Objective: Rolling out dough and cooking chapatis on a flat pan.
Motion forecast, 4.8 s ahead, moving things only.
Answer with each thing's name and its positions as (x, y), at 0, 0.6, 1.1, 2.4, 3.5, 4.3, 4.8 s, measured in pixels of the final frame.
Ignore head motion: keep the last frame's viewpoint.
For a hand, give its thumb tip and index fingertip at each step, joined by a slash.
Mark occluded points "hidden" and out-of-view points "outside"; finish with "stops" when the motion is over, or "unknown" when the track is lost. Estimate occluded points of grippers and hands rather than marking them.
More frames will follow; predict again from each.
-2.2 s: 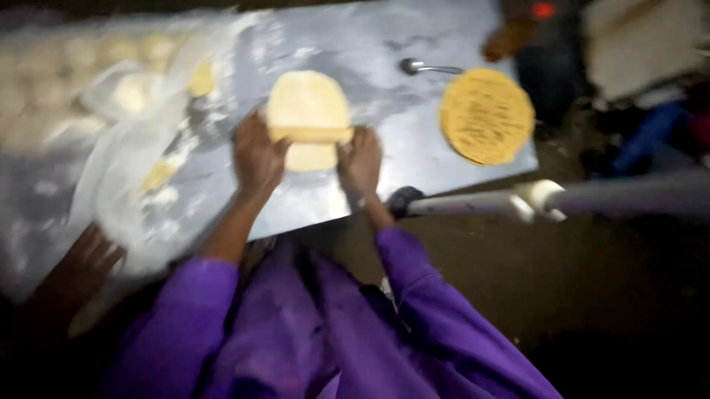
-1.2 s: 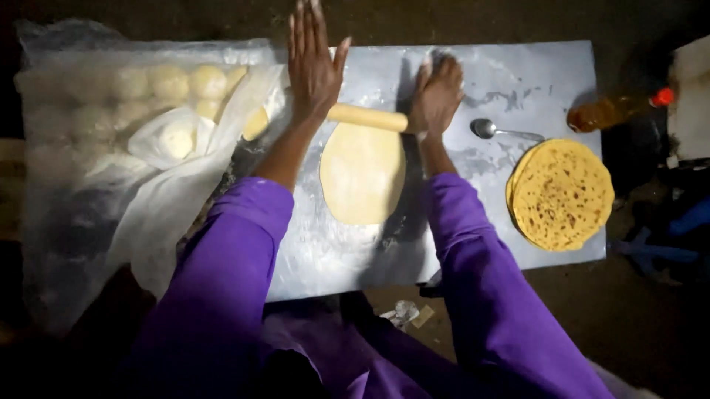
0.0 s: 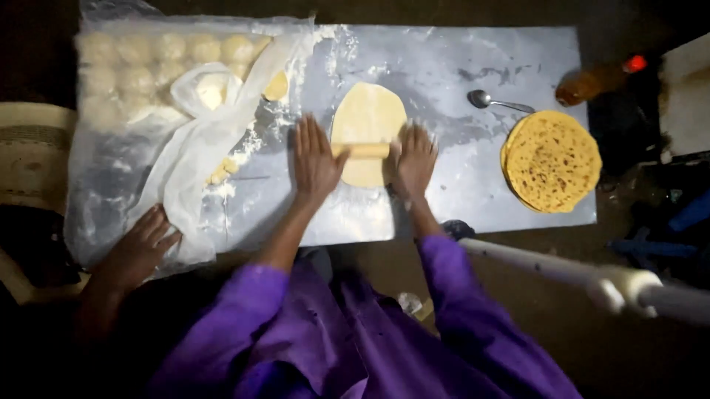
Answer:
wooden rolling pin: (365, 151) (371, 143) (377, 210) outside (397, 154) (372, 102) (359, 178)
flat round of raw dough: (368, 133) (368, 133) (368, 133) (397, 23) (368, 152) (361, 139) (361, 139)
left hand: (350, 148)/(314, 120) (361, 139)/(324, 119) (345, 201)/(335, 200) (368, 43)/(368, 30) (372, 159)/(350, 125) (369, 47)/(344, 27) (342, 196)/(314, 162)
right hand: (394, 143)/(409, 123) (404, 132)/(423, 115) (402, 213)/(396, 199) (428, 20)/(433, 11) (395, 169)/(405, 149) (424, 67)/(447, 61) (391, 190)/(410, 173)

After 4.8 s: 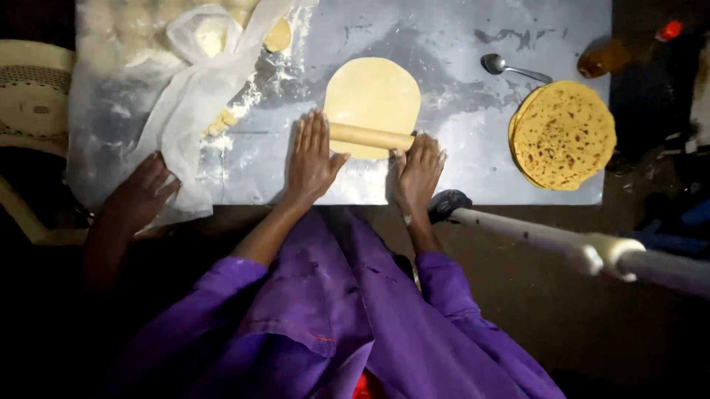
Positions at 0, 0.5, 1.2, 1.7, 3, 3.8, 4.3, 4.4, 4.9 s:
wooden rolling pin: (367, 136) (367, 132) (377, 62) (371, 148) (365, 93) (364, 61) (362, 82) (373, 107) (357, 116)
left hand: (349, 153)/(322, 116) (348, 147)/(326, 114) (366, 34)/outside (355, 175)/(335, 142) (354, 96)/(326, 55) (288, 167)/(283, 158) (299, 154)/(298, 147) (318, 150)/(317, 143) (343, 114)/(327, 78)
right hand: (401, 152)/(422, 135) (392, 140)/(409, 118) (413, 34)/(436, 18) (406, 158)/(423, 143) (393, 107)/(416, 91) (331, 48)/(345, 17) (341, 92)/(358, 65) (362, 121)/(370, 95) (373, 138)/(384, 118)

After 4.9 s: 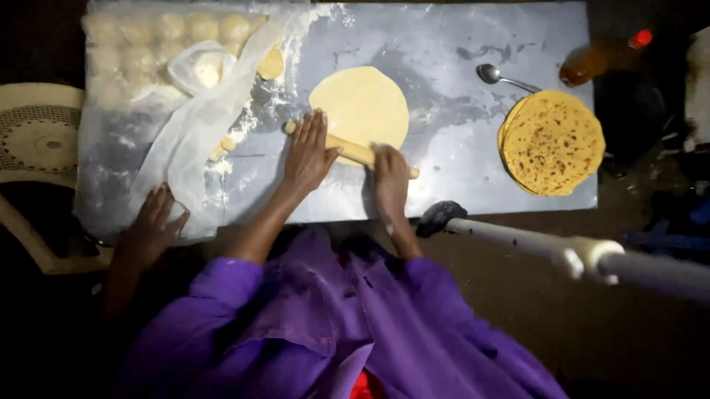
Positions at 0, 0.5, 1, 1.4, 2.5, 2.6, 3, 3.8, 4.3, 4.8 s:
wooden rolling pin: (352, 151) (368, 107) (346, 161) (361, 172) (375, 157) (380, 157) (355, 139) (364, 116) (376, 173) (349, 118)
right hand: (367, 170)/(377, 151) (420, 98)/(447, 92) (373, 181)/(396, 164) (357, 180)/(346, 164) (371, 161)/(373, 141) (365, 173)/(360, 153) (352, 154)/(362, 134) (407, 114)/(429, 97) (361, 186)/(350, 165) (302, 94)/(312, 62)

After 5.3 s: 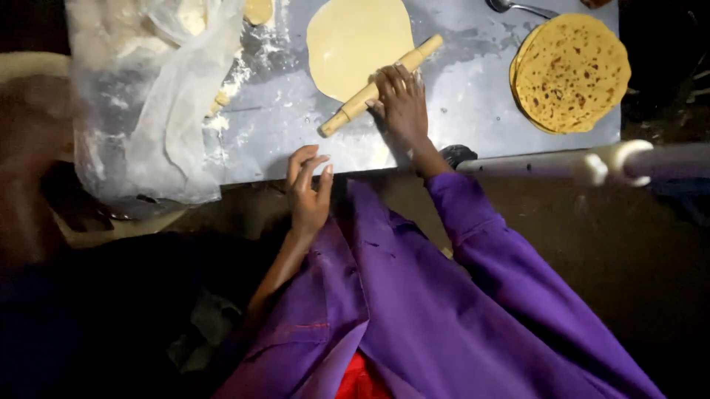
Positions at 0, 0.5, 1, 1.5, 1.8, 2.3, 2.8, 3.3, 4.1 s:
wooden rolling pin: (380, 85) (362, 82) (374, 7) (337, 31) (328, 63) outside (347, 27) (381, 38) outside
flat round of raw dough: (359, 47) (359, 47) (359, 47) (359, 47) (359, 47) (359, 47) (359, 47) (354, 11) outside
left hand: (328, 170)/(326, 160) (303, 137)/(293, 125) outside (339, 34)/outside (312, 86)/(292, 47) (268, 109)/(263, 102) (273, 98)/(273, 96) outside outside
right hand: (367, 101)/(378, 73) (350, 96)/(353, 69) (429, 9)/outside (369, 56)/(400, 39) (348, 76)/(363, 50) outside (345, 34)/(352, 8) (387, 50)/(386, 26) outside

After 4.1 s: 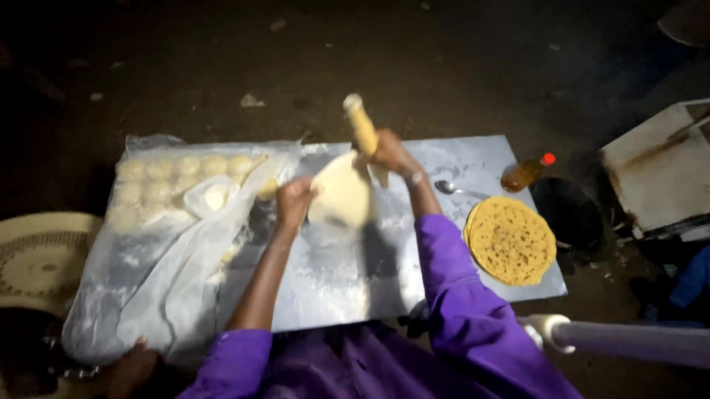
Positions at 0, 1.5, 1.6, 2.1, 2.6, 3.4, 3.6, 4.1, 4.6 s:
wooden rolling pin: (367, 140) (430, 238) (412, 235) (358, 190) (379, 250) (376, 215) (381, 206) (358, 276) (354, 212)
flat round of raw dough: (342, 192) (372, 225) (364, 221) stops
left hand: (320, 190)/(318, 184) (377, 230)/(357, 202) (346, 230)/(335, 218) (297, 280)/(300, 277) (309, 254)/(311, 254) (386, 185)/(368, 159) (395, 167)/(379, 142) (338, 287)/(325, 273) (292, 336)/(290, 329)
right hand: (357, 158)/(356, 149) (413, 229)/(421, 219) (400, 237)/(398, 225) (312, 168)/(330, 143) (366, 266)/(369, 244) (420, 209)/(437, 201) (429, 196)/(447, 191) (354, 283)/(355, 260) (330, 211)/(337, 186)

